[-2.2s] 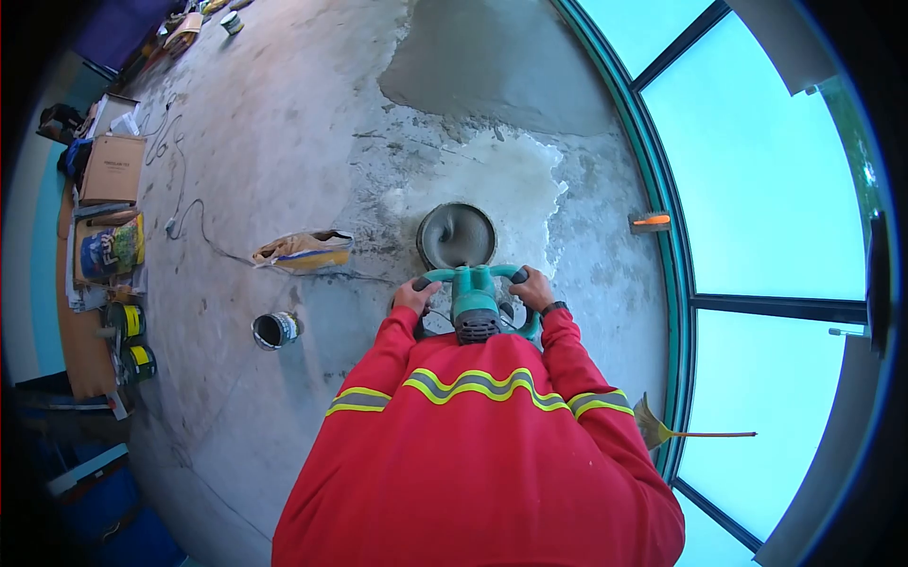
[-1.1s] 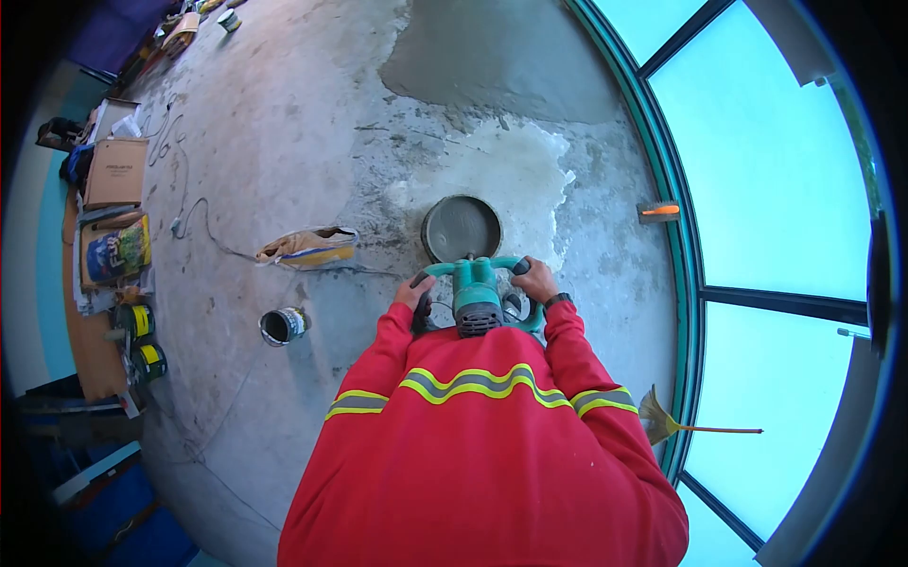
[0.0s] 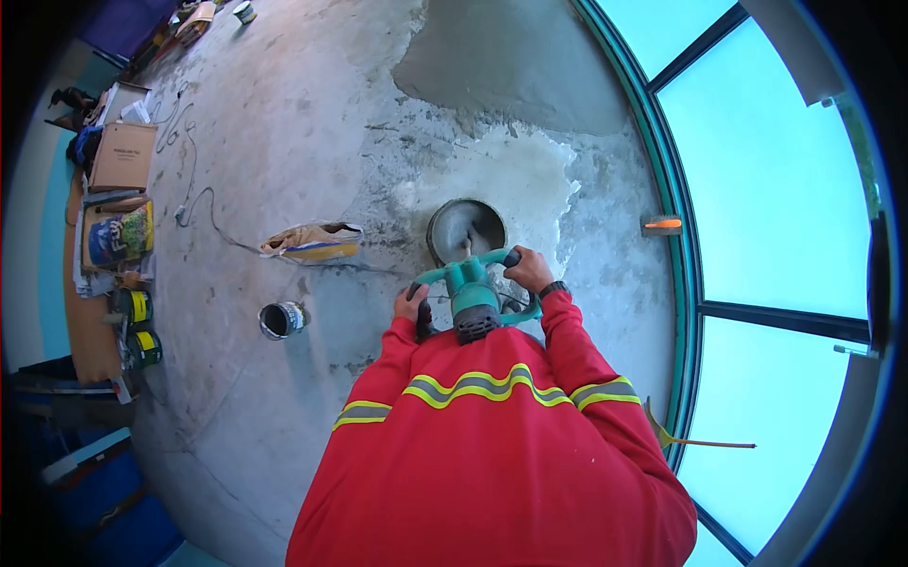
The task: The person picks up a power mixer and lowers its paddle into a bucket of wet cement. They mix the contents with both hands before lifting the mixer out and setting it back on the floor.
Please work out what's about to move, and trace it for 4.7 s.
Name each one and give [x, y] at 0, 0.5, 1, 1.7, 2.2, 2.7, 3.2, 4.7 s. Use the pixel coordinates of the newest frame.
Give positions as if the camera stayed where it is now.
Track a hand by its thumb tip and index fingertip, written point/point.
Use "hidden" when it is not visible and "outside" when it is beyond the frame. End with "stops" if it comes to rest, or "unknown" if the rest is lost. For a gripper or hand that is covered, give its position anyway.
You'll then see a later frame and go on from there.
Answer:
right hand: [508, 272]/[511, 260] [510, 280]/[515, 270] [508, 274]/[513, 263] [509, 275]/[515, 267] [513, 279]/[518, 270] [515, 285]/[520, 275] [517, 286]/[522, 276] [503, 274]/[507, 261]

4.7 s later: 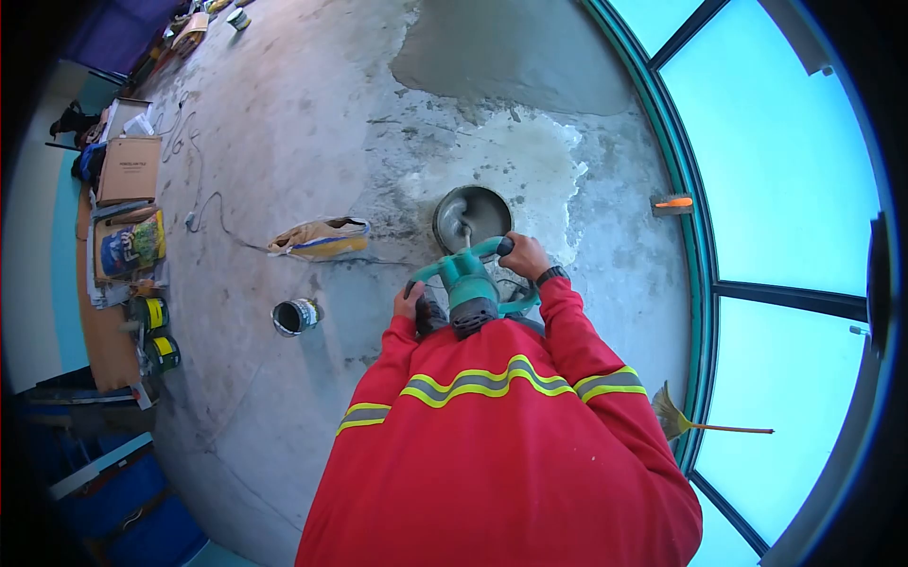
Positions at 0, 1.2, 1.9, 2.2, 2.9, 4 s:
left hand: [418, 282]/[420, 290] [434, 267]/[430, 274] [436, 267]/[432, 275] [437, 268]/[433, 276] [420, 275]/[421, 283] [439, 260]/[435, 269]
right hand: [503, 260]/[507, 246] [519, 273]/[525, 264] [519, 275]/[524, 264] [521, 275]/[526, 265] [505, 263]/[509, 252] [523, 267]/[529, 258]

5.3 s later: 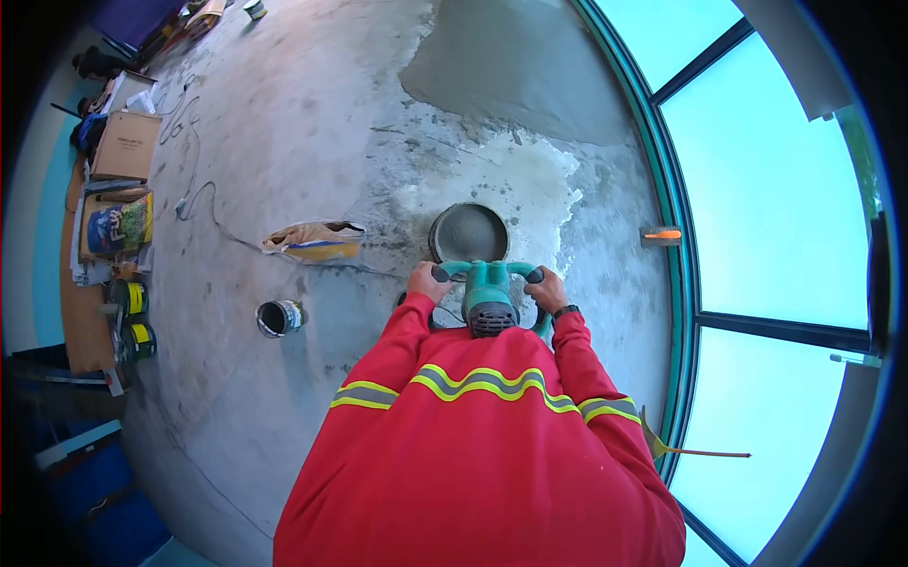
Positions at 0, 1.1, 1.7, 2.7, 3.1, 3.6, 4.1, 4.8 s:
green power mixer: [488, 289] [478, 292] [482, 289] [488, 289] [487, 290] [486, 289] [477, 274] [499, 281]
left hand: [449, 282]/[437, 269] [438, 289]/[426, 274] [444, 283]/[431, 271] [448, 290]/[435, 277] [443, 295]/[432, 282] [444, 295]/[431, 280] [285, 364]/[333, 191] unknown

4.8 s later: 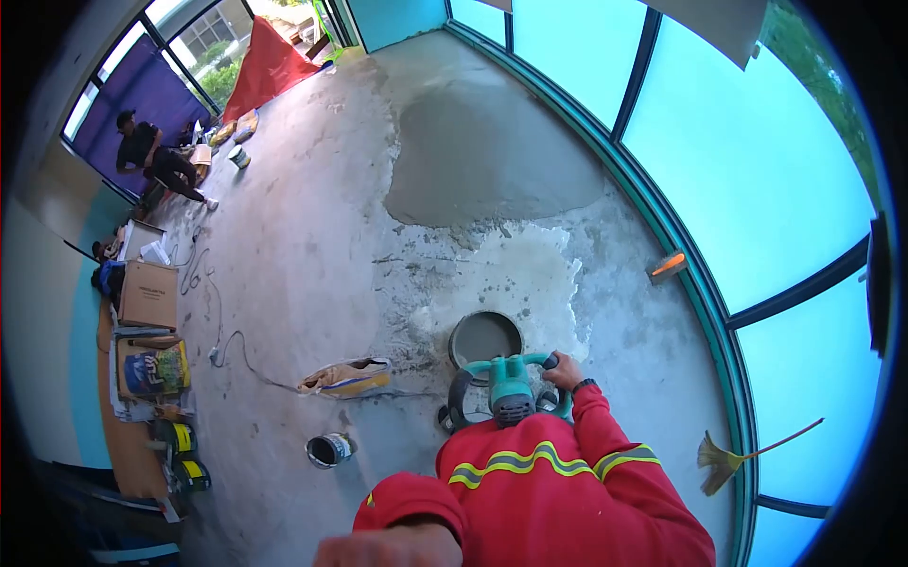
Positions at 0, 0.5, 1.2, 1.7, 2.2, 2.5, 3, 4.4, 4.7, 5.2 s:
green power mixer: [509, 383] [509, 381] [508, 382] [507, 382] [500, 386] [498, 388] [500, 389] [491, 392] [496, 392] [497, 387]
left hand: outside outside/[514, 554] [474, 385]/[467, 382] [472, 389]/[466, 374] [471, 386]/[466, 381] [466, 389]/[463, 384] [468, 389]/[465, 384] [458, 396]/[453, 392] [463, 393]/[459, 389] [464, 388]/[460, 384]
right hand: [545, 375]/[550, 365] [545, 373]/[549, 363] [543, 373]/[548, 364] [540, 374]/[545, 364] [529, 376]/[537, 365] [530, 377]/[534, 368] [534, 379]/[537, 367] [523, 377]/[524, 366] [529, 376]/[530, 363] [530, 379]/[532, 365]

